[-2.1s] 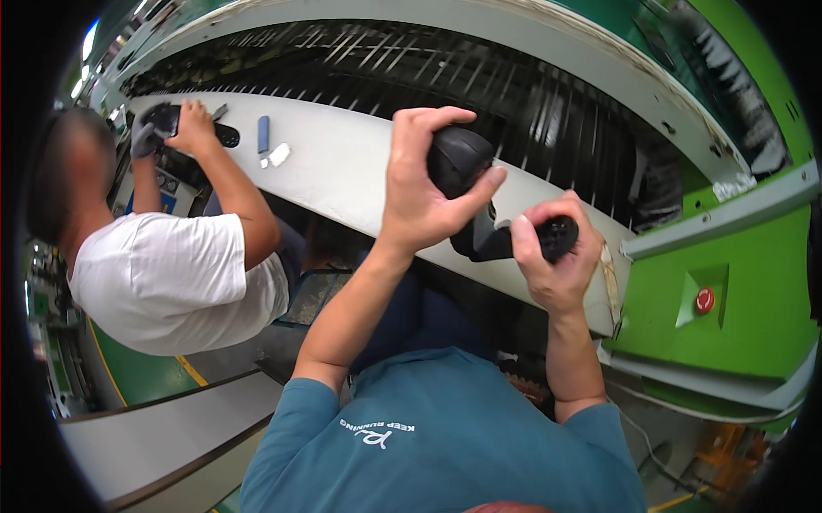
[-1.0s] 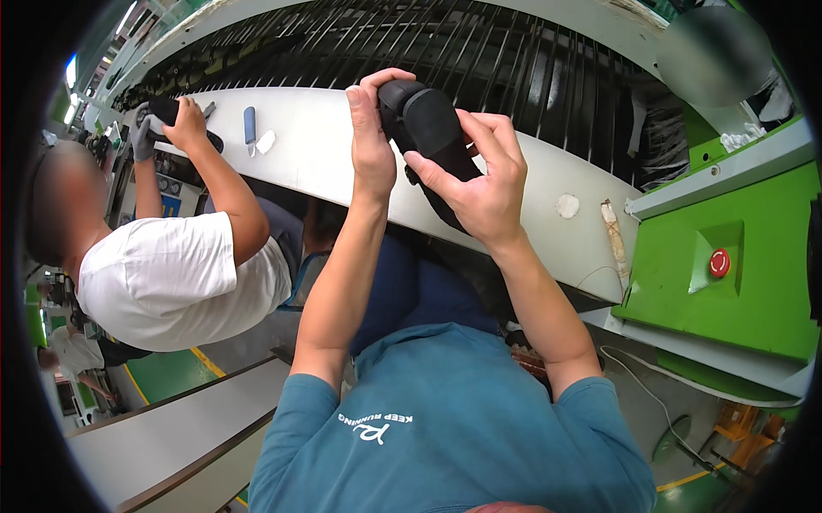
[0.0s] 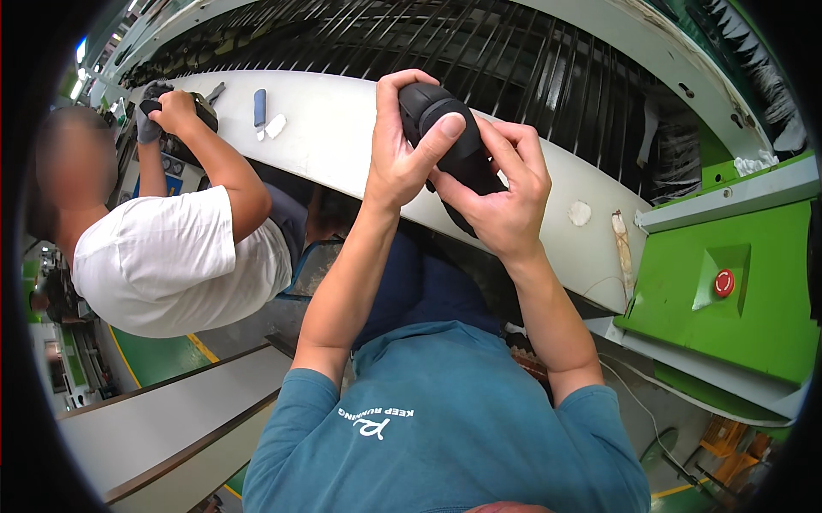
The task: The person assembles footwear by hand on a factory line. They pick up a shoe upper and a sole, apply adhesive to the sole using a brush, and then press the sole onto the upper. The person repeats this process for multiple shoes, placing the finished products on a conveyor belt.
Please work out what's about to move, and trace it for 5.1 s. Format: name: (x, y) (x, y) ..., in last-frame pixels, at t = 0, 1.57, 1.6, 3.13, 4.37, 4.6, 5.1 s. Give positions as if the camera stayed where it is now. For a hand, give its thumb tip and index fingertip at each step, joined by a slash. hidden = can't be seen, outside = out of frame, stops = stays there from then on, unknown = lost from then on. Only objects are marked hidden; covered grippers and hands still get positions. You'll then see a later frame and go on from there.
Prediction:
black perforated shoe upper on a green last: (439, 149) (419, 204) (419, 204) (440, 186) (455, 159) (461, 173) (466, 176)
black shoe sole: (460, 156) (429, 235) (431, 233) (438, 217) (475, 170) (474, 189) (467, 201)
left hand: (461, 119)/(428, 80) (385, 222)/(385, 187) (384, 222)/(385, 188) (429, 203)/(387, 163) (449, 220)/(427, 174) (440, 219)/(431, 175) (435, 213)/(436, 178)
right hand: (435, 174)/(469, 118) (415, 242)/(411, 206) (413, 238)/(413, 208) (470, 213)/(481, 192) (469, 198)/(529, 137) (460, 202)/(481, 158) (467, 199)/(491, 188)

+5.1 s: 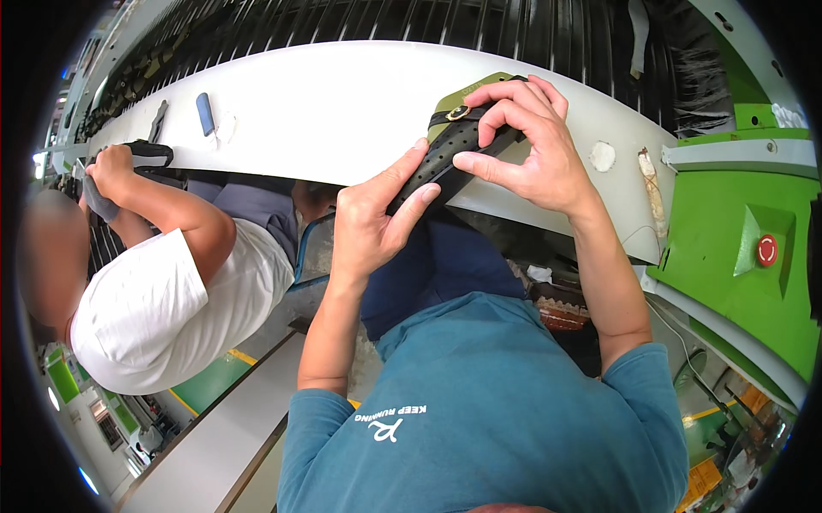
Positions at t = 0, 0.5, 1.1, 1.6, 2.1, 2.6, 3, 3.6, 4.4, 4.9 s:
black perforated shoe upper on a green last: (460, 135) (458, 121) (467, 111) (473, 114) (489, 116) (493, 117) (488, 115) (486, 102) (337, 123) (343, 104)
black shoe sole: (467, 165) (466, 152) (474, 141) (472, 140) (488, 141) (490, 144) (490, 144) (489, 132) (401, 125) (409, 103)
left hand: (431, 187)/(423, 145) (436, 144)/(431, 112) (451, 138)/(442, 102) (451, 133)/(444, 101) (445, 146)/(444, 110) (452, 152)/(453, 115) (450, 142)/(445, 110) (420, 99)/(410, 130) (458, 168)/(275, 23) (462, 135)/(330, 10)
right hand: (467, 163)/(495, 144) (463, 136)/(496, 129) (486, 130)/(509, 118) (493, 134)/(514, 120) (509, 140)/(538, 114) (514, 147)/(538, 114) (514, 142)/(525, 92) (516, 112)/(515, 81) outside/(255, 53) outside/(273, 48)

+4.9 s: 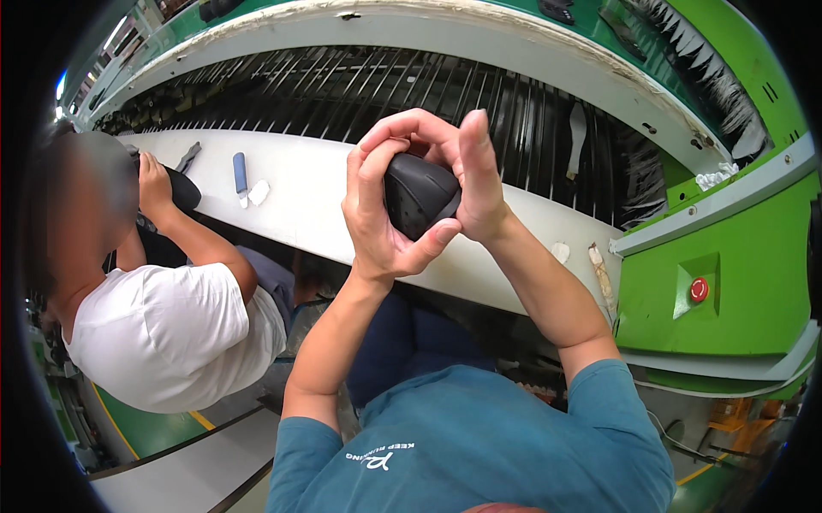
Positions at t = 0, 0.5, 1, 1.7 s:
black perforated shoe upper on a green last: (408, 199) (454, 211) (485, 211) (473, 214)
black shoe sole: (444, 205) (488, 228) (497, 239) (486, 236)
left hand: (466, 228)/(402, 137) (452, 272)/(417, 191) (458, 283)/(437, 233) (494, 271)/(449, 204)
right hand: (482, 109)/(371, 151) (537, 158)/(458, 173) (568, 150)/(536, 144) (531, 168)/(499, 174)

